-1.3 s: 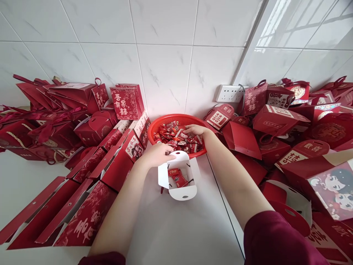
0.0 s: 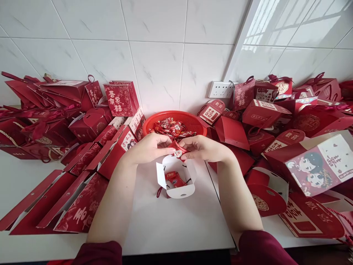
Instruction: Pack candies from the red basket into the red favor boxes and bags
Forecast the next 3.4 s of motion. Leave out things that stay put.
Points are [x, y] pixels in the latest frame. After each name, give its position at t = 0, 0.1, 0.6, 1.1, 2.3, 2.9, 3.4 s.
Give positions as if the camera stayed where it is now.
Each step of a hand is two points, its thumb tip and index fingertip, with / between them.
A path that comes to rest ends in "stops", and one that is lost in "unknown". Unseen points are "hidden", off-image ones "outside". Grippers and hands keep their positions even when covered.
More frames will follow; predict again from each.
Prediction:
red favor box with white lining and rounded flaps: [176, 179] [176, 179] [177, 179] [179, 174] [176, 170] [175, 170] [177, 173]
red and white candy packet: [178, 149] [178, 149] [176, 159] [174, 164] hidden hidden hidden
left hand: [176, 150]/[173, 153] [176, 151]/[171, 153] [167, 163]/[160, 162] [172, 157]/[160, 161] [176, 161]/[175, 155] [166, 160]/[170, 159] [185, 180]/[178, 153]
right hand: [183, 158]/[180, 157] [184, 158]/[180, 158] [189, 159]/[182, 155] [197, 149]/[190, 147] [185, 158]/[182, 158] [180, 181]/[181, 175] [180, 170]/[186, 165]

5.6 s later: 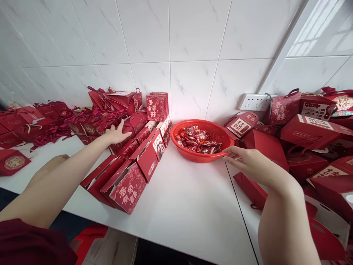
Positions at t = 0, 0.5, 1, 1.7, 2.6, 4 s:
red favor box with oval handle slot: [265, 146] [265, 146] [268, 144] [250, 149] [229, 174] [209, 171]
left hand: [134, 132]/[121, 122] [159, 110]/[147, 88] [228, 159]/[232, 156] [203, 140]/[204, 137] [211, 181]/[225, 174] [202, 160]/[206, 164]
right hand: [227, 157]/[223, 155] [266, 155]/[262, 154] [270, 149]/[276, 143] [268, 138]/[273, 147] [230, 161]/[230, 166] [221, 167]/[216, 160]

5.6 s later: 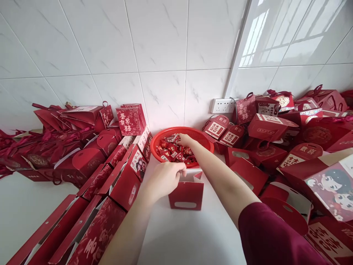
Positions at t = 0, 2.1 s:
left hand: [175, 174]/[183, 177] [177, 184]/[194, 178]

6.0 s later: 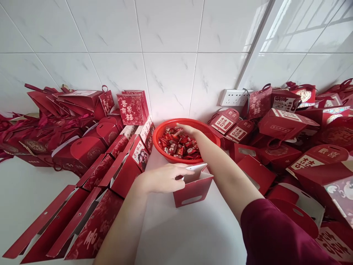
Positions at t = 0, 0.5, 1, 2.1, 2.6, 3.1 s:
left hand: [180, 182]/[203, 173] [179, 182]/[204, 171] [179, 182]/[202, 173] [190, 176]/[195, 179] [192, 181]/[180, 182] [191, 182]/[188, 188]
right hand: [174, 131]/[176, 132] [175, 137]/[176, 135] [170, 141]/[172, 143] [199, 148]/[197, 140] [190, 152]/[184, 156] [182, 140]/[182, 137]

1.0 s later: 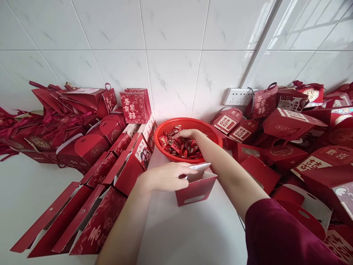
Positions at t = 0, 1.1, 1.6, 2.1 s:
left hand: [182, 180]/[205, 172] [193, 175]/[198, 178] [195, 180]/[183, 181] [194, 181]/[191, 187]
right hand: [172, 139]/[174, 142] [203, 147]/[200, 139] [192, 151]/[187, 155] [184, 139]/[185, 136]

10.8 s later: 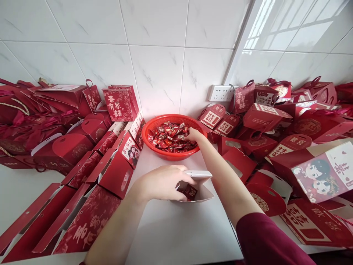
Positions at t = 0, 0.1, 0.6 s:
red favor box with oval handle slot: [195, 188] [195, 188] [196, 195]
right hand: [183, 139]/[186, 131] [183, 139]/[185, 130] [179, 138]/[178, 136]

